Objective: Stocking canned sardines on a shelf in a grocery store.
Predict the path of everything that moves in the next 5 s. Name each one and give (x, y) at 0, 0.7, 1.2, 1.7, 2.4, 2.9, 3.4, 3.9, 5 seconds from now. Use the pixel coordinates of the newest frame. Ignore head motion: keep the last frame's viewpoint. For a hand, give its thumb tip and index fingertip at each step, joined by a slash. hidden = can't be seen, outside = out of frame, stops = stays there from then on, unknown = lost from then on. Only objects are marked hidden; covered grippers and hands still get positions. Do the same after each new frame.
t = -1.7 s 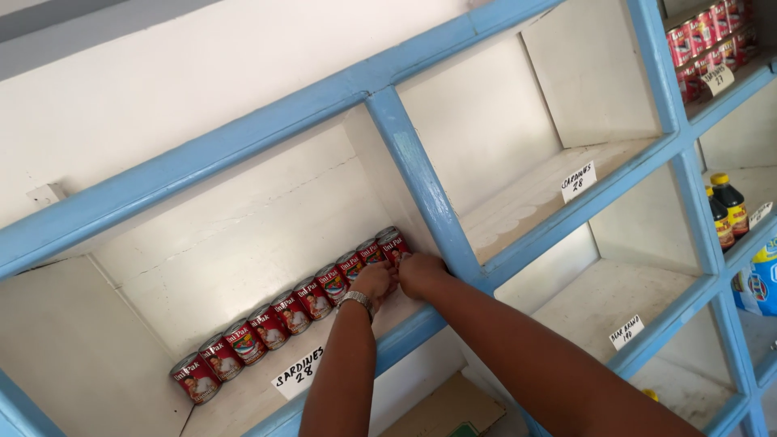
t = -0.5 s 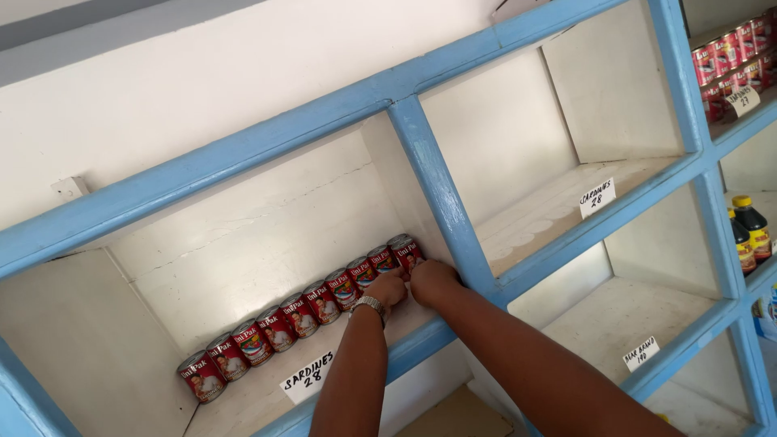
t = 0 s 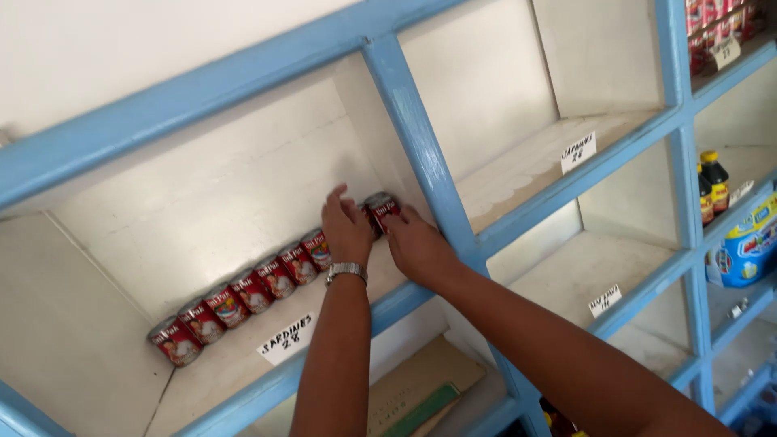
left hand: (352, 209)/(345, 188) outside/(512, 425) outside outside outside outside outside outside outside
right hand: (393, 240)/(388, 230) (536, 399)/(519, 372) outside outside outside outside outside outside outside

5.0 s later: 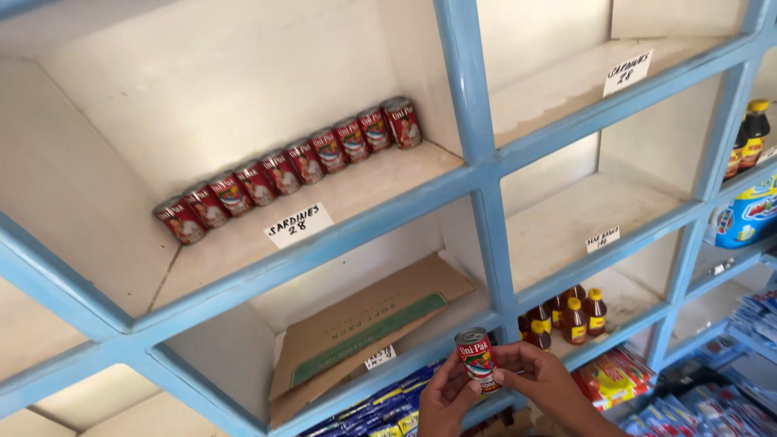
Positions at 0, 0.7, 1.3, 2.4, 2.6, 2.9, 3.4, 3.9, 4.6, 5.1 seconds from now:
red Uni-Pak sardine can: (477, 361) (438, 259) (396, 158) (394, 166) (394, 165) (395, 170) (393, 170) (393, 168) (394, 169) (391, 163)
left hand: (476, 384)/(461, 348) (436, 285)/(423, 255) (396, 183)/(377, 157) (399, 180)/(375, 166) (398, 182)/(379, 168) (396, 188)/(387, 179) (390, 191)/(389, 183) (390, 181)/(390, 174) (390, 186)/(392, 174) (389, 192)/(391, 172)
right hand: (498, 375)/(490, 354) (459, 274)/(453, 247) (414, 171)/(411, 149) (414, 165)/(410, 151) (413, 166)/(408, 160) (412, 174)/(406, 168) (414, 179)/(406, 176) (418, 179)/(405, 174) (417, 185)/(404, 181) (416, 189)/(403, 176)

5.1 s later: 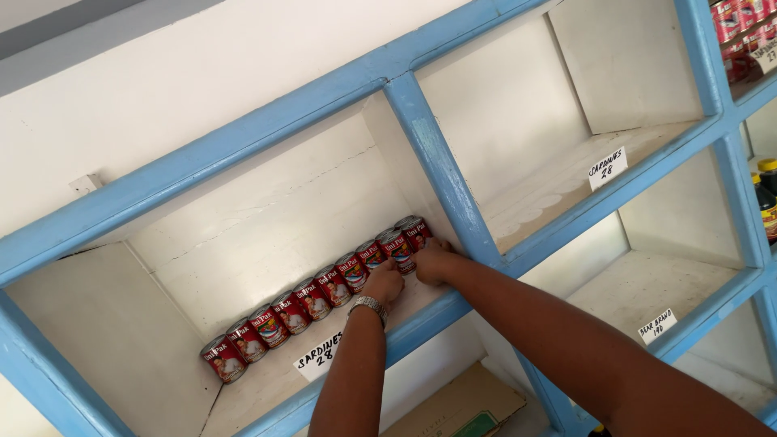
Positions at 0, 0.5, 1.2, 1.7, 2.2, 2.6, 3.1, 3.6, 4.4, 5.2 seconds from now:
left hand: (399, 279)/(399, 259) (399, 285)/(397, 262) (406, 280)/(412, 276) (404, 281)/(408, 276) (406, 280)/(409, 272) (406, 282)/(407, 275) (401, 267)/(402, 261) (399, 266)/(393, 258) (407, 265)/(393, 256) (415, 262)/(411, 258)
right hand: (425, 273)/(411, 260) (425, 279)/(413, 269) (425, 281)/(417, 275) (425, 279)/(410, 273) (426, 275)/(411, 273) (428, 271)/(412, 267) (428, 262)/(413, 249) (424, 266)/(404, 245) (432, 268)/(405, 247) (437, 265)/(415, 256)

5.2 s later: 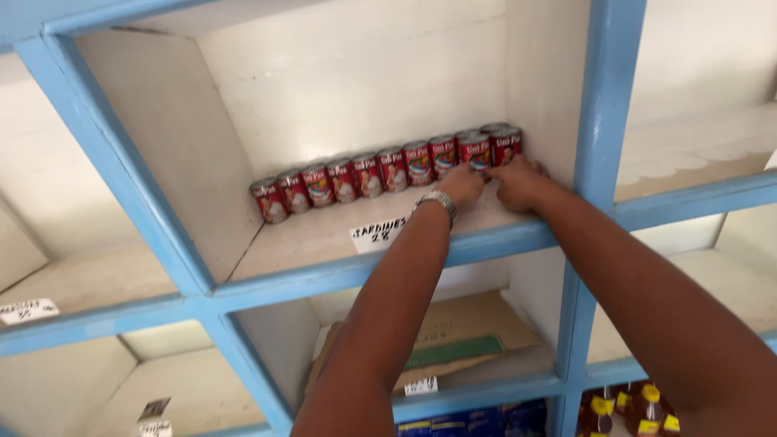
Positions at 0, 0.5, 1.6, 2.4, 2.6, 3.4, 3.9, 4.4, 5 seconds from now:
red Uni-Pak sardine can: (475, 154) (469, 158) (465, 153) (472, 175) (475, 185) stops
left hand: (476, 180)/(471, 174) (471, 184)/(465, 172) (471, 180)/(453, 152) (481, 179)/(493, 136) (530, 329)/(547, 303) outside outside outside outside
right hand: (503, 191)/(481, 174) (501, 186)/(489, 169) (496, 180)/(479, 156) (522, 213)/(518, 194) (558, 294)/(560, 269) outside outside outside outside

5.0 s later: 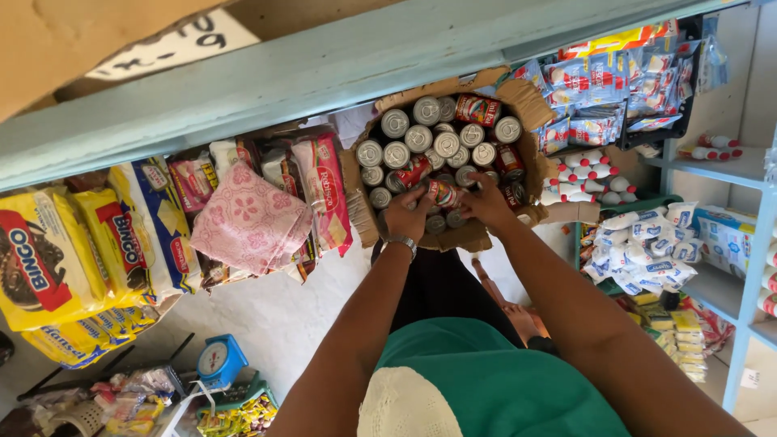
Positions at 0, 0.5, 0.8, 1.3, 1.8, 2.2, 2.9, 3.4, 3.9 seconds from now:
red Uni-Pak sardine can: (444, 194) (437, 222) (438, 219) (441, 216) (455, 188) (470, 194) (507, 195) hidden hidden
left hand: (431, 195)/(421, 186) (430, 205)/(417, 199) (432, 220)/(423, 204) (433, 229)/(424, 199) (440, 212)/(433, 186) (450, 223)/(443, 180) (474, 268)/(460, 170) unknown
right hand: (460, 193)/(464, 181) (448, 233)/(448, 213) (447, 237)/(447, 209) (457, 231)/(453, 200) (471, 212)/(471, 183) (488, 209)/(492, 172) (523, 197)/(534, 128) unknown

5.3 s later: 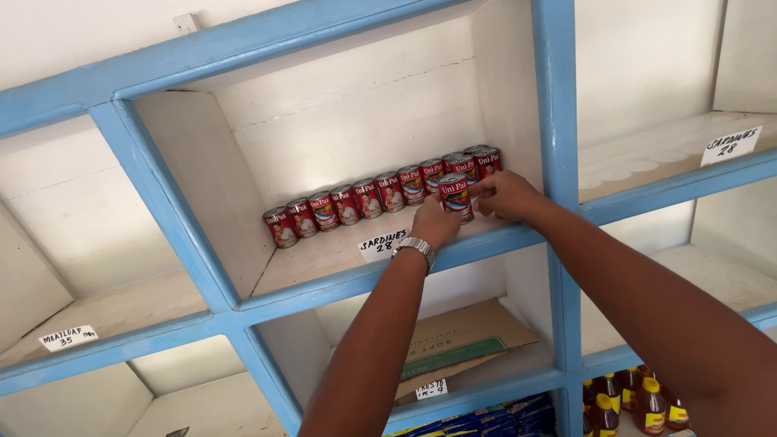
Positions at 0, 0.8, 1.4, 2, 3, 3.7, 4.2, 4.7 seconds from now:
red Uni-Pak sardine can: (455, 198) (449, 198) (449, 195) (441, 193) (440, 191) (440, 190) (445, 177) hidden
left hand: (455, 218)/(437, 204) (457, 217)/(440, 215) (457, 216)/(440, 204) (457, 216)/(425, 204) (456, 221)/(428, 199) (452, 218)/(446, 218) (449, 189)/(429, 156) (521, 296)/(523, 287)
right hand: (476, 209)/(470, 194) (485, 216)/(461, 205) (479, 210)/(462, 205) (478, 214)/(454, 206) (473, 211)/(452, 204) (472, 213)/(449, 207) (488, 171)/(475, 160) unknown

